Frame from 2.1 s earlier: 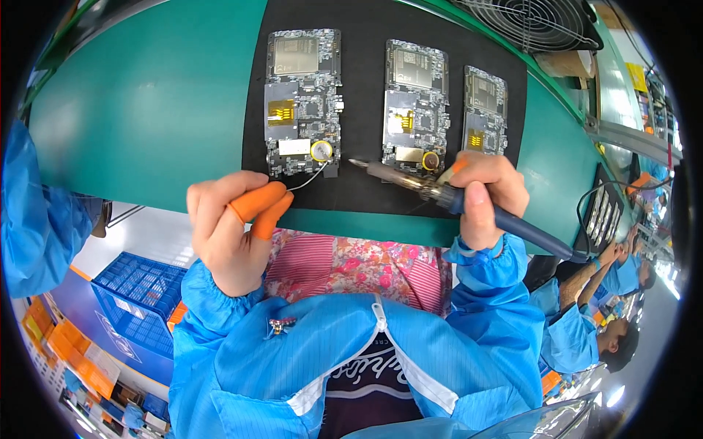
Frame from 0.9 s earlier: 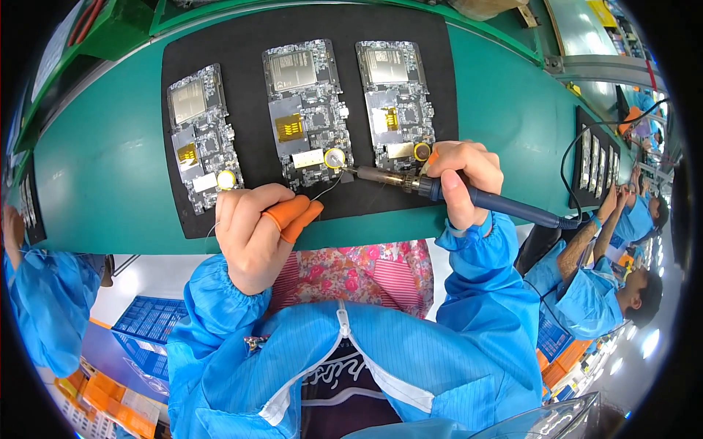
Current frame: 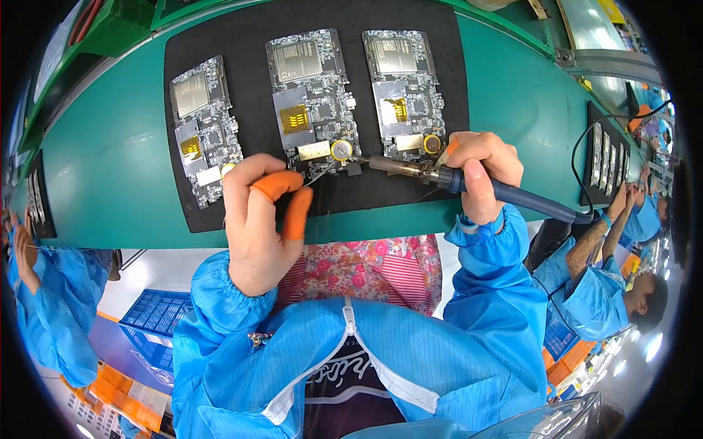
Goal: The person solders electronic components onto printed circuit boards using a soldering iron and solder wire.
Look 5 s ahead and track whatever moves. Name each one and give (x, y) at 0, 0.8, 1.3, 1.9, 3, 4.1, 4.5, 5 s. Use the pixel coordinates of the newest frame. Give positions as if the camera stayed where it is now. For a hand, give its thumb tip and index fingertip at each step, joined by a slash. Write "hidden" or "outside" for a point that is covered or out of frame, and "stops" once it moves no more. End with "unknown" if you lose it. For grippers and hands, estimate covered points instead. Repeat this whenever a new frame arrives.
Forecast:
soldering iron with blue handle: (470, 183) (460, 190) (464, 191) (489, 189) (520, 189) (514, 192) (515, 190) (519, 195)
thin solder wire: (308, 182) (323, 182) (330, 180) (321, 178) (387, 178) (403, 175) (405, 177) (385, 176)
left hand: (304, 190)/(292, 175) (313, 191)/(308, 183) (314, 191)/(312, 182) (308, 186)/(300, 172) (373, 186)/(375, 174) (380, 183)/(389, 172) (382, 190)/(385, 183) (371, 182)/(373, 170)
right hand: (464, 165)/(457, 164) (441, 172)/(442, 170) (447, 173)/(445, 172) (481, 169)/(472, 170) (520, 170)/(508, 169) (506, 172)/(500, 176) (510, 174)/(503, 175) (521, 179)/(508, 177)

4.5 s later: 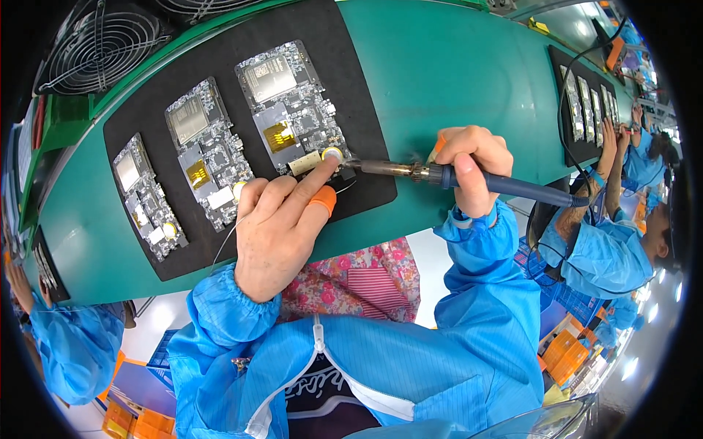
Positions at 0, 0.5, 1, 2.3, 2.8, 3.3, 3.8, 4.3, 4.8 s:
soldering iron with blue handle: (464, 178) (467, 183) (456, 188) (489, 163) (576, 208) (607, 232) (524, 150) (436, 119) (385, 101)
thin solder wire: (337, 192) (311, 198) (313, 191) hidden hidden hidden hidden hidden hidden
black mat with three circuit boards: (227, 140) (227, 140) (227, 140) (240, 146) (396, 98) (543, 110) stops
left hand: (317, 210)/(315, 204) (301, 207)/(293, 197) (303, 204)/(296, 194) (152, 248)/(138, 234) (273, 174)/(231, 140) (483, 165)/(485, 123) (248, 137)/(248, 116) (198, 108)/(205, 101) (153, 208)/(156, 197)
right hand: (451, 162)/(445, 163) (464, 164)/(451, 164) (436, 167)/(433, 171) (462, 135)/(451, 145) (585, 172)/(561, 172) (628, 205)/(607, 197) (520, 113)/(492, 125) (394, 96)/(382, 112) (333, 89)/(330, 99)

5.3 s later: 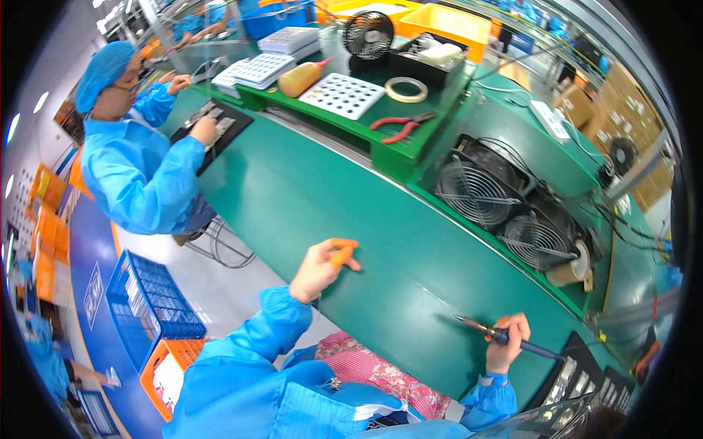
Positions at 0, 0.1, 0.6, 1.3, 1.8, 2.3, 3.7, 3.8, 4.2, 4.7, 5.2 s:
left hand: (349, 250)/(356, 245) (358, 251)/(364, 244) (372, 264)/(380, 259) (341, 217)/(350, 220) (410, 224)/(414, 224) (406, 238)/(411, 235) (412, 250)/(418, 245) stops
right hand: (516, 323)/(505, 328) (517, 323)/(505, 327) (532, 314)/(519, 320) (511, 321)/(500, 324) (513, 316)/(499, 322) (512, 314)/(499, 322) (515, 324)/(501, 328) stops

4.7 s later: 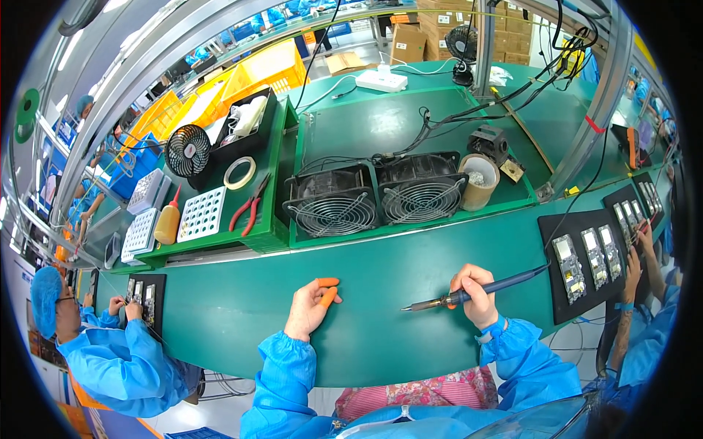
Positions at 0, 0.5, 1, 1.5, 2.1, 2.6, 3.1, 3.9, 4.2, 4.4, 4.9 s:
soldering iron with blue handle: (476, 291) (476, 292) (476, 291) (477, 291) (479, 289) (480, 282) (452, 277) (478, 276) (483, 278) (485, 279) (502, 279)
black mat with three circuit boards: (145, 303) (145, 303) (145, 303) (145, 303) (145, 303) (145, 303) (145, 303) (145, 303) (226, 322) (229, 324) (334, 322)
left hand: (333, 293)/(336, 284) (334, 293)/(335, 284) (333, 293)/(335, 284) (331, 294)/(332, 284) (294, 325)/(294, 317) (259, 324)/(257, 318) (261, 321)/(259, 317) (215, 390)/(203, 395) (259, 380)/(264, 377) (266, 386)/(270, 382) (423, 362)/(445, 378)
right hand: (464, 279)/(457, 291) (463, 279)/(456, 292) (464, 278)/(456, 289) (466, 278)/(458, 290) (478, 271)/(472, 283) (481, 260)/(476, 274) (474, 257)/(477, 268) (485, 252)/(480, 266) (484, 257)/(480, 271) (486, 258)/(479, 271) (506, 256)/(497, 267)

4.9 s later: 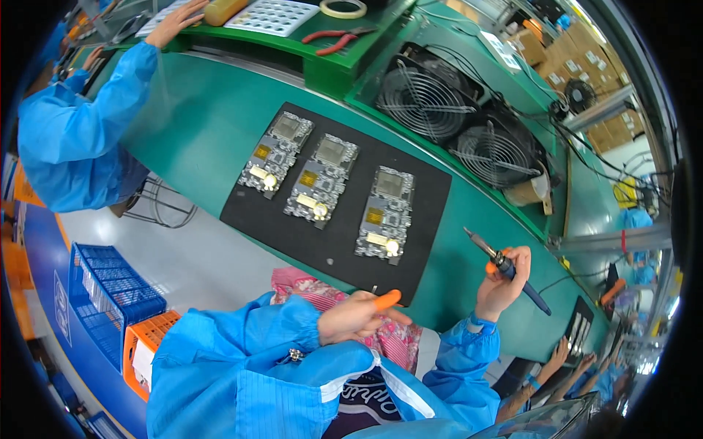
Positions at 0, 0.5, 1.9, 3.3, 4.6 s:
soldering iron with blue handle: (509, 270) (495, 279) (400, 242) (390, 245) (382, 244)
thin solder wire: hidden hidden (296, 212) (313, 217) (303, 219)
black mat with three circuit boards: (335, 198) (378, 211) stops
left hand: (397, 293)/(403, 322) (389, 298)/(413, 306) (286, 216)/(288, 207) (307, 223)/(303, 214) (292, 226)/(292, 216)
right hand: (526, 255)/(512, 257) (503, 269)/(502, 264) (387, 223)/(389, 224) (375, 226)/(380, 232) (366, 230)/(371, 231)

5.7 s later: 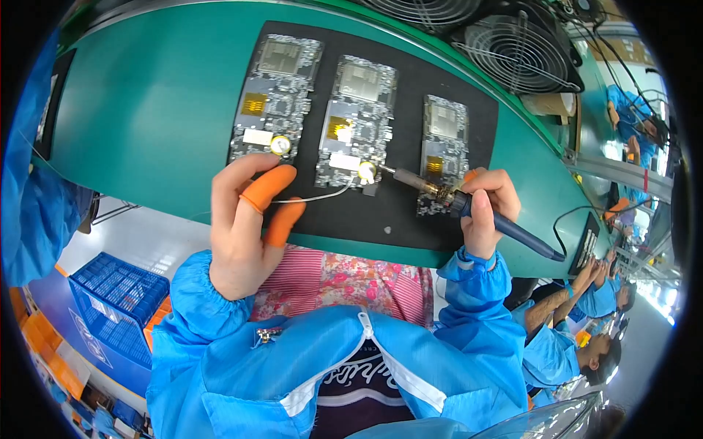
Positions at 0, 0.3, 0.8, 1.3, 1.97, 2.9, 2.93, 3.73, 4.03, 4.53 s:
soldering iron with blue handle: (476, 210) (472, 223) (457, 224) (455, 223) (459, 227) (451, 226) (450, 226) (463, 228) (467, 228) (519, 229)
thin solder wire: (288, 201) (341, 199) (343, 194) (352, 188) (334, 198) (336, 191) (336, 191) (355, 185) (324, 190) (410, 212)
left hand: (289, 202)/(285, 181) (328, 207)/(324, 197) (324, 202)/(326, 192) (334, 198)/(335, 191) (319, 205)/(324, 193) (320, 200)/(325, 187) (320, 199)/(325, 187) (329, 197)/(342, 181) (333, 205)/(330, 179) (396, 216)/(406, 205)
right hand: (475, 193)/(467, 188) (464, 204)/(462, 200) (441, 208)/(445, 205) (441, 208)/(445, 207) (447, 210)/(448, 207) (435, 211)/(439, 209) (435, 211)/(438, 209) unknown

